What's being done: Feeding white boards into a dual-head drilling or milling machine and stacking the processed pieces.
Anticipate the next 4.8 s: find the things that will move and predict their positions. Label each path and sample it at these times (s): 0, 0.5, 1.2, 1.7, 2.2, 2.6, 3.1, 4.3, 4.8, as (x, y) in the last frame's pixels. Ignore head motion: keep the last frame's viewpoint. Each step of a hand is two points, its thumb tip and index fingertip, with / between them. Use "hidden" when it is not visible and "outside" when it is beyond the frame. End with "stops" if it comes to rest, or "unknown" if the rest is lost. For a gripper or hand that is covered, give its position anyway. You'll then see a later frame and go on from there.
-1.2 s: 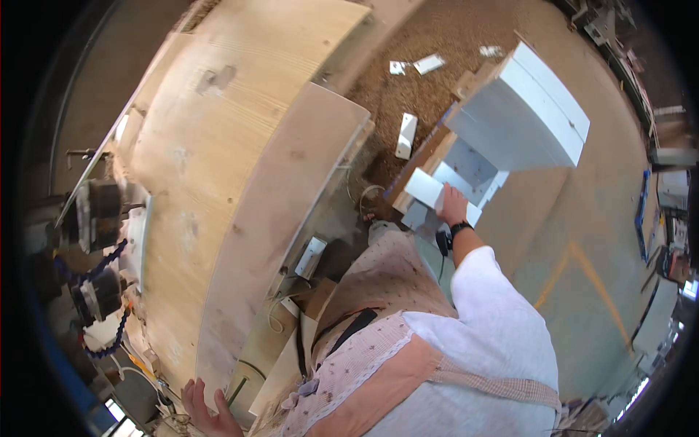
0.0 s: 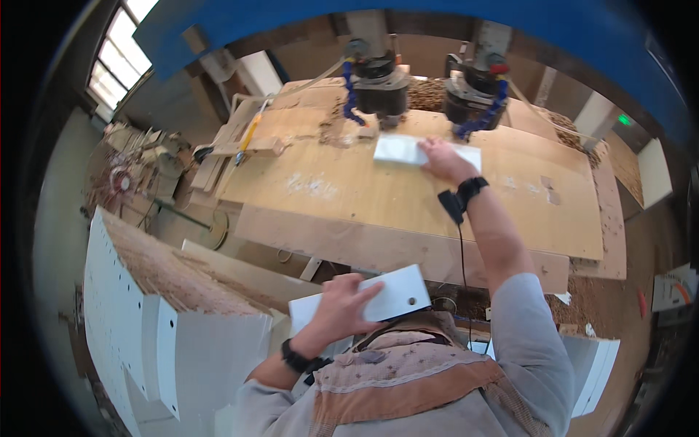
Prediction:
small white board: (360, 300) (167, 353) hidden hidden hidden hidden hidden hidden hidden
small white board: (426, 153) (424, 139) (424, 139) (424, 139) (424, 233) (312, 318) (162, 348) hidden hidden
small white board: hidden hidden (489, 350) (528, 365) (499, 204) (423, 143) (426, 135) stops
left hand: (374, 325)/(379, 285) (195, 384)/(167, 360) (335, 278)/(336, 258) (436, 174)/(437, 157) (433, 253)/(434, 213) (328, 350)/(319, 306) (187, 385)/(160, 364) (521, 322)/(517, 323) (561, 310)/(552, 311)
right hand: (426, 166)/(423, 146) (421, 169)/(410, 144) (483, 367)/(506, 361) (504, 364)/(522, 368) (511, 252)/(523, 210) (431, 148)/(425, 139) (406, 176)/(391, 150) (515, 420)/(511, 414) (536, 399)/(533, 390)

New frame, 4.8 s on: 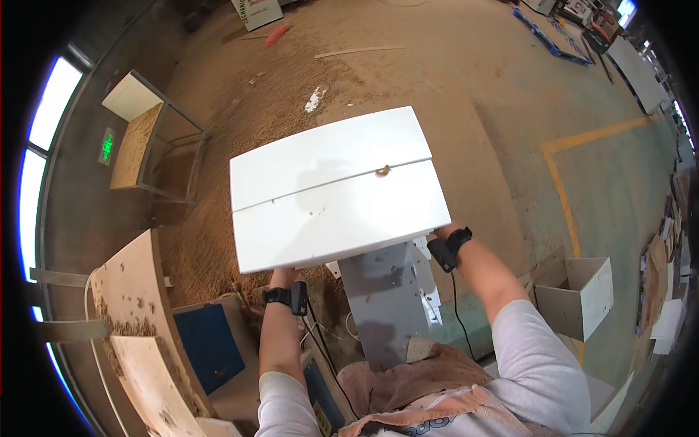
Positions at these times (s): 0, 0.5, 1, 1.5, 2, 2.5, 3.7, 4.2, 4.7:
double stack of white boards: (336, 188) (348, 191) (353, 193) (389, 315) (408, 326) (400, 303) hidden hidden hidden
left hand: (279, 238)/(290, 237) (284, 233)/(297, 232) (288, 242)/(301, 239) (305, 288)/(321, 283) (327, 324)/(347, 315) (343, 342)/(353, 330) outside unknown
right hand: (418, 200)/(407, 200) (417, 206)/(407, 206) (416, 208)/(406, 209) (436, 256)/(426, 255) (452, 283)/(443, 282) (505, 277)/(497, 269) outside outside outside

